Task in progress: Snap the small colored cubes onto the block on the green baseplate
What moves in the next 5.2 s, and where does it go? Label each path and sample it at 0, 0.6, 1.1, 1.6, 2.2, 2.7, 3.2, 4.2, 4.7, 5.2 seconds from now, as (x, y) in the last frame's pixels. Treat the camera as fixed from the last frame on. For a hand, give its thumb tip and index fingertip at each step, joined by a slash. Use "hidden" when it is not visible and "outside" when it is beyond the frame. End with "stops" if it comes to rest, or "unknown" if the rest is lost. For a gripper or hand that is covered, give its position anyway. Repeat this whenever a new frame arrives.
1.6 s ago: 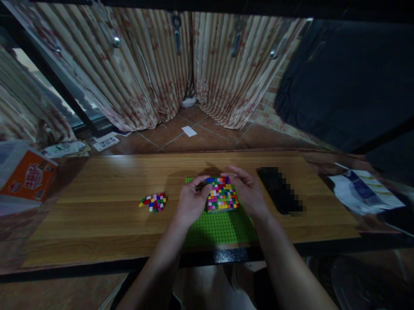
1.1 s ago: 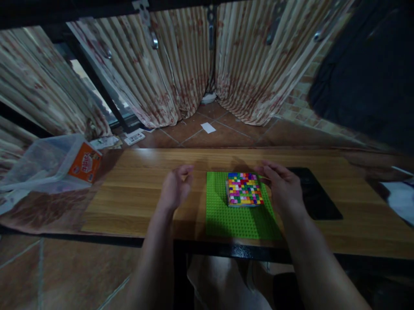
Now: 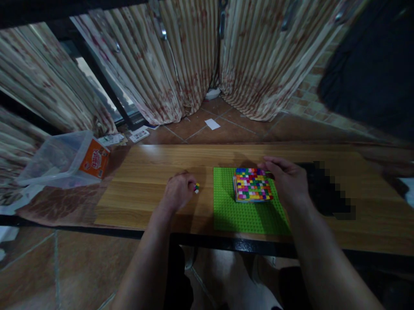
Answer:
small yellow cube: hidden hidden hidden hidden (241, 175) (270, 166) (261, 167) (259, 168) (261, 168) hidden
left hand: (192, 185)/(196, 188) (197, 191)/(201, 185) (196, 189)/(201, 188) (207, 183)/(209, 180) (235, 181)/(238, 173) (230, 172)/(230, 166) (235, 171)/(232, 166) (239, 172)/(236, 167) (237, 169)/(237, 164) (248, 174)/(245, 157)
right hand: (265, 162)/(264, 159) (266, 161)/(266, 159) (265, 161)/(264, 159) (267, 159)/(263, 157) (239, 179)/(230, 171) (273, 166)/(264, 163) (263, 169)/(255, 167) (256, 170)/(255, 168) (266, 161)/(265, 156) (246, 170)/(241, 171)

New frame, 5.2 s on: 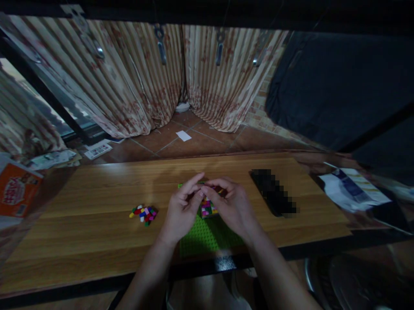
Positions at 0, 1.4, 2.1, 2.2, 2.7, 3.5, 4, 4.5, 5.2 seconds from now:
small green cube: hidden hidden hidden hidden hidden (204, 184) (225, 178) (209, 186) (200, 187)
left hand: (207, 191)/(204, 174) (196, 186)/(194, 179) (196, 187)/(196, 180) (195, 187)/(196, 180) (195, 186)/(195, 179) (205, 190)/(202, 177) (193, 185)/(189, 178) (196, 189)/(196, 181) (196, 191)/(202, 186)
right hand: (204, 188)/(201, 188) (222, 180)/(222, 181) (220, 181)/(221, 179) (220, 181)/(221, 179) (221, 180)/(221, 178) (207, 186)/(202, 187) (226, 180)/(221, 175) (214, 187)/(208, 187) (203, 189)/(196, 191)

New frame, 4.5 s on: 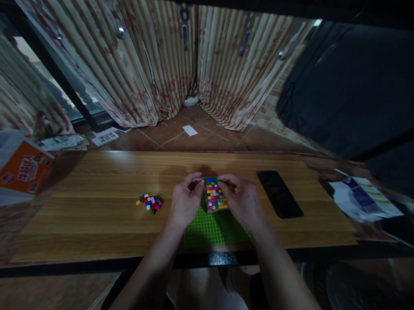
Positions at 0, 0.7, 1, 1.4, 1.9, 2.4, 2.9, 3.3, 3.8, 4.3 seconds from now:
small green cube: (217, 181) (207, 181) (208, 180) (208, 181) (207, 181) (208, 181) (208, 181) hidden hidden hidden
small pink cube: hidden hidden hidden hidden hidden hidden (200, 180) (207, 180) (211, 180) (212, 182)
left hand: (203, 183)/(204, 175) (203, 185)/(209, 181) (205, 185)/(210, 182) (204, 185)/(209, 181) (204, 185)/(209, 181) (205, 185)/(210, 182) (202, 182)/(204, 176) (207, 184)/(206, 171) (205, 182)/(203, 173) (202, 185)/(205, 179)
right hand: (222, 182)/(216, 182) (211, 183)/(203, 185) (214, 183)/(206, 185) (218, 186)/(206, 184) (216, 186)/(204, 184) (216, 187)/(204, 185) (219, 181)/(212, 175) (211, 181)/(205, 179) (215, 181)/(209, 180) (215, 184)/(210, 185)

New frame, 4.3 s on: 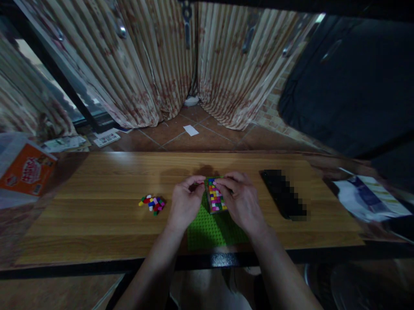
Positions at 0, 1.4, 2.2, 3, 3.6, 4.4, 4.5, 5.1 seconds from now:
small red cube: hidden hidden (209, 181) (221, 182) (215, 183) stops
right hand: (218, 184)/(213, 186) (223, 186)/(211, 186) (215, 183)/(211, 178) (224, 182)/(221, 183) (219, 182)/(218, 181) stops

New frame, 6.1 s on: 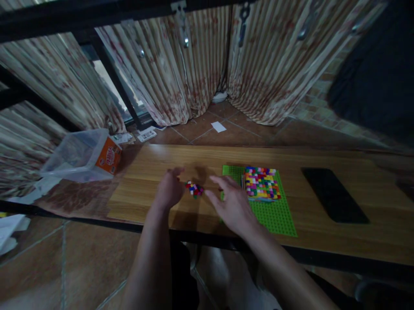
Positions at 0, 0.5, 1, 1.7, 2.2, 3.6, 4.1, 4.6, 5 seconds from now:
bunch of small colored cubes: (195, 189) (190, 188) (196, 188) (196, 185) (187, 172) (198, 183) (194, 189) hidden hidden
left hand: (178, 183)/(183, 170) (184, 191)/(196, 186) (191, 191)/(197, 191) (195, 189)/(199, 190) (185, 171)/(188, 167) (198, 177)/(199, 179) (198, 178)/(200, 178) (179, 172)/(180, 176) (193, 182)/(189, 180)
right hand: (209, 191)/(207, 180) (193, 194)/(192, 186) (202, 190)/(195, 186) (207, 187)/(200, 186) (211, 186)/(203, 183) (213, 185)/(206, 183) (195, 180)/(188, 180) (206, 184)/(206, 173) (207, 183)/(207, 184)

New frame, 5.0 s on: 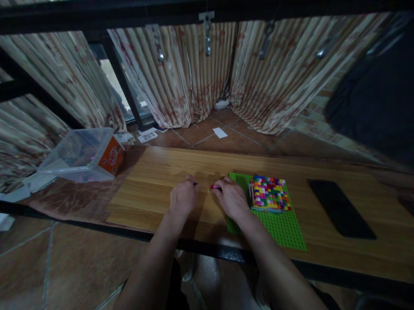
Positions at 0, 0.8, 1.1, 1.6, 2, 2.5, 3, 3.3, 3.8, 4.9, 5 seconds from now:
bunch of small colored cubes: hidden (226, 194) (235, 192) (250, 193) (248, 189) (248, 185) hidden hidden hidden hidden hidden
small purple cube: hidden hidden (250, 186) (258, 184) (287, 179) (268, 177) (264, 177) (265, 177) (265, 176) hidden hidden
left hand: (200, 188)/(196, 186) (230, 184)/(230, 186) (240, 178)/(241, 186) (262, 185)/(256, 190) (262, 178)/(253, 183) (257, 176)/(251, 181) (258, 179)/(253, 184) (259, 179)/(254, 184) (259, 178)/(254, 183) (266, 177)/(260, 182) (269, 178)/(263, 184)
right hand: (214, 189)/(213, 191) (230, 195)/(222, 191) (252, 188)/(243, 178) (260, 187)/(256, 184) (289, 181)/(285, 180) (272, 180)/(268, 179) (265, 179)/(264, 178) (267, 179)/(265, 174) (267, 174)/(262, 175) (287, 169)/(276, 170) (280, 174)/(271, 172)

